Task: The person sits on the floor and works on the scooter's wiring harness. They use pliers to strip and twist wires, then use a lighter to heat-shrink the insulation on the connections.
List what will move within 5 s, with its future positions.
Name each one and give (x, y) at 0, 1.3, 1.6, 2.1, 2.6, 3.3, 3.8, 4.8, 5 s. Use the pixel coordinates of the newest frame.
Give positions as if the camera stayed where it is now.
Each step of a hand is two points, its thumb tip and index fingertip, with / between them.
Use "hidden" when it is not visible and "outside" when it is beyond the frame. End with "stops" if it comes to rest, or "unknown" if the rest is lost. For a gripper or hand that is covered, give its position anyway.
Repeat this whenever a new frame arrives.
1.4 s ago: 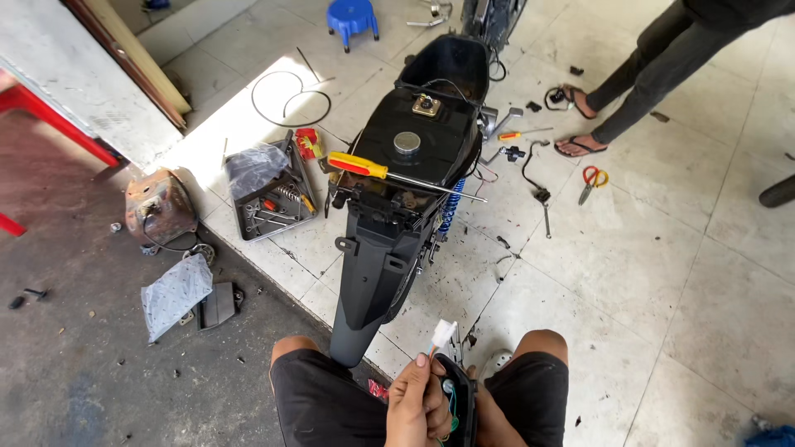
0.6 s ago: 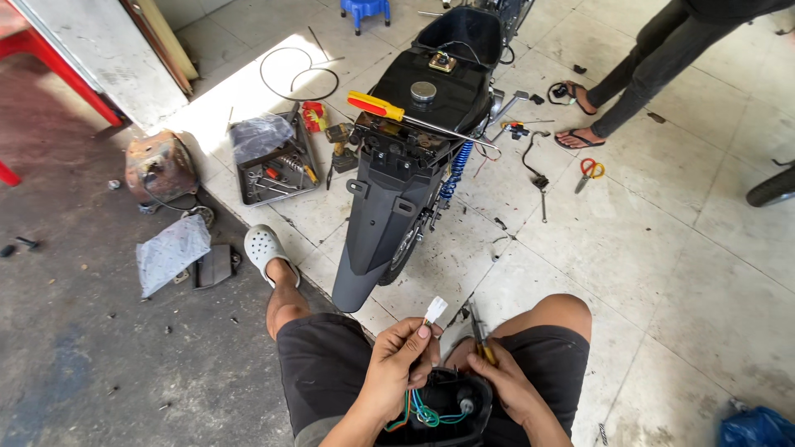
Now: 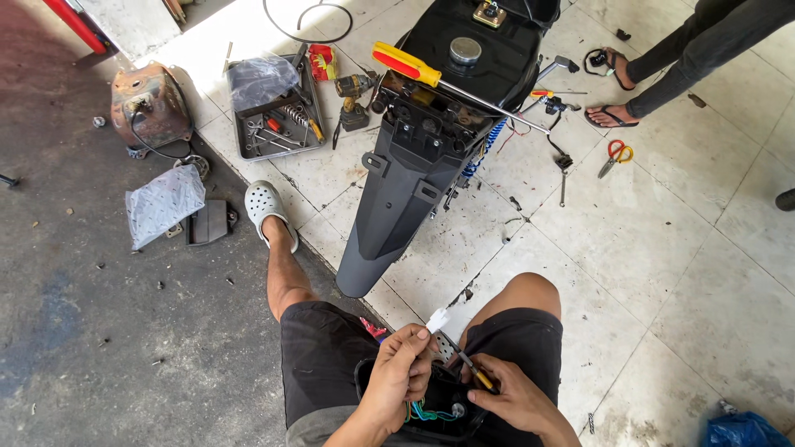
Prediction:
yellow-handled needle-nose pliers: (470, 365) (493, 332) (490, 286) (430, 174) (428, 169) (440, 262) (483, 328) (494, 290) (506, 252)
black tail light housing with wires: (429, 407) (406, 345) (409, 344) (412, 359) (402, 340) (371, 329) (376, 325) (404, 354) (414, 362)
white plastic wire connector: (437, 320) (432, 303) (410, 291) (399, 314) (389, 287) (379, 266) (417, 309) (428, 308) (430, 309)
left hand: (425, 328)/(431, 352) (418, 314)/(429, 332) (399, 304)/(409, 320) (387, 329)/(399, 340) (381, 302)/(390, 316) (366, 280)/(378, 297) (394, 317)/(411, 337) (409, 320)/(425, 334) (412, 321)/(430, 330)
right hand: (463, 388)/(459, 377) (489, 348)/(473, 338) (481, 302)/(471, 306) (433, 173)/(417, 194) (432, 165)/(417, 188) (441, 271)/(419, 275) (483, 339)/(483, 351) (471, 297)/(479, 294) (476, 258)/(485, 257)

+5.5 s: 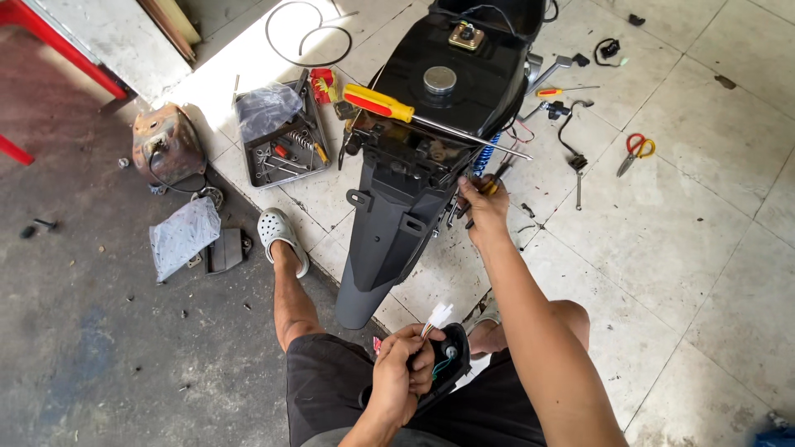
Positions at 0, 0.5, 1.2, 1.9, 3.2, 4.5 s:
yellow-handled needle-nose pliers: (488, 186) (497, 191) (495, 188) (499, 181) (500, 180) (507, 179)
black tail light housing with wires: (437, 366) (443, 360) (459, 303) (466, 265) (472, 259) (471, 248)
white plastic wire connector: (440, 315) (445, 291) (461, 232) (463, 224) (466, 219) (473, 215)
left hand: (420, 340)/(440, 338) (426, 320)/(447, 313) (450, 259)/(463, 251) (454, 242)/(468, 238) (459, 233)/(469, 234) (466, 222)/(478, 233)
right hand: (461, 178)/(482, 181) (479, 183)/(483, 186) (474, 190)/(483, 194) (481, 196)/(489, 201) stops

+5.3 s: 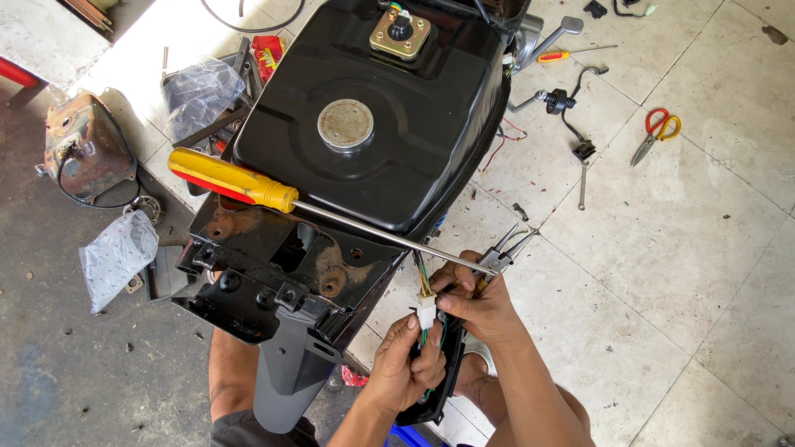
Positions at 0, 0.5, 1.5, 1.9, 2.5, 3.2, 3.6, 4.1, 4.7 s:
yellow-handled needle-nose pliers: (489, 266) (490, 268) outside outside outside outside outside outside outside
black tail light housing with wires: (439, 375) (434, 379) outside outside outside outside outside outside outside
white plastic wire connector: (426, 315) (421, 315) outside outside outside outside outside outside outside
left hand: (414, 317)/(436, 341) (410, 318)/(424, 346) outside outside outside outside outside outside outside
right hand: (440, 303)/(470, 291) (437, 307)/(466, 292) outside outside outside outside outside outside outside

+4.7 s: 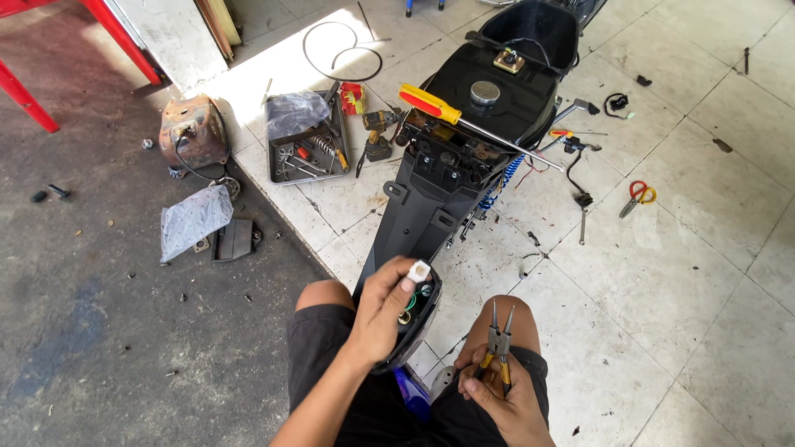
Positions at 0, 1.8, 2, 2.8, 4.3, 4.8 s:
yellow-handled needle-nose pliers: (498, 345) (500, 414) (491, 413) (434, 377) (460, 295) (475, 290)
black tail light housing with wires: (412, 319) (420, 304) (423, 302) (446, 302) (433, 307) (412, 304)
white plastic wire connector: (419, 272) (427, 359) (428, 361) (416, 344) (419, 323) (431, 327)
left hand: (410, 278)/(431, 278) (421, 356)/(431, 340) (427, 357)/(427, 343) (420, 344)/(408, 338) (418, 318)/(408, 311) (428, 334)/(424, 313)
right hand: (468, 375)/(472, 362) (490, 432)/(500, 404) (515, 444)/(490, 398) (451, 418)/(461, 378) (443, 362)/(459, 306) (437, 338)/(448, 315)

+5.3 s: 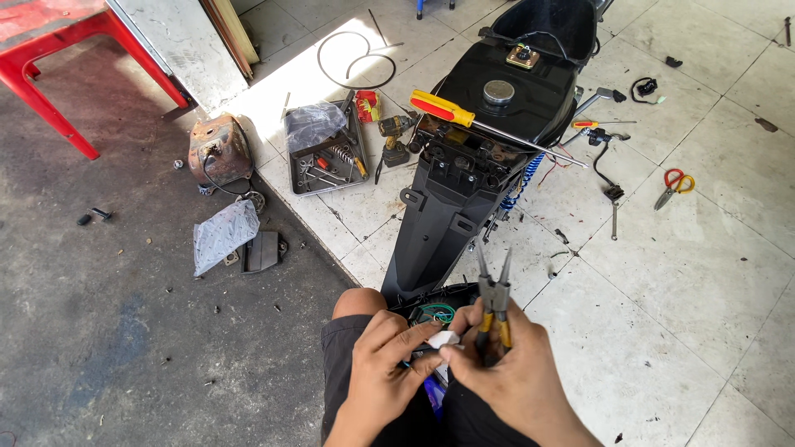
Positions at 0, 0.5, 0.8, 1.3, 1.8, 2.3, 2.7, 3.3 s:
yellow-handled needle-nose pliers: (494, 300) (473, 407) (467, 401) (451, 395) (452, 388) (445, 376) (460, 379) (472, 320)
white plastic wire connector: (443, 339) (404, 364) (415, 368) (415, 358) (420, 352) (421, 349) (411, 336) (455, 344)
left hand: (440, 353)/(434, 324) (412, 349)/(406, 339) (409, 346)/(413, 342) (415, 348)/(409, 341) (422, 339)/(410, 337) (421, 336)/(412, 337) (412, 327)/(400, 322) (436, 347)/(444, 336)
right hand: (445, 352)/(462, 330) (485, 428)/(480, 413) (481, 431)/(502, 415) (463, 421)/(493, 403) (463, 419)/(484, 388) (455, 403)/(485, 397) (476, 414)/(500, 400) (444, 345)/(464, 333)

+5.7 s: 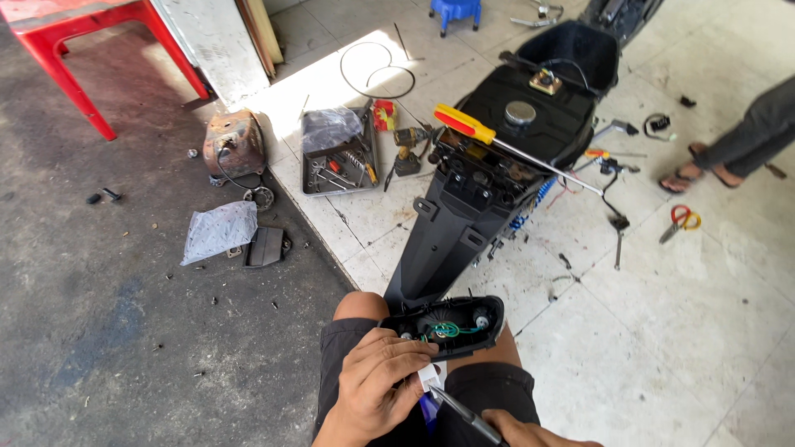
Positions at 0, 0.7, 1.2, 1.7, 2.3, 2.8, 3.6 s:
yellow-handled needle-nose pliers: (478, 425) (456, 436) (445, 420) (448, 412) (446, 407) (447, 411) (443, 405)
black tail light housing with wires: (445, 328) (457, 325) stops
right hand: (484, 440)/(475, 421) outside/(482, 414) outside/(477, 409) (470, 439)/(477, 400) (457, 437)/(476, 395) (459, 445)/(477, 403) (493, 445)/(471, 393)

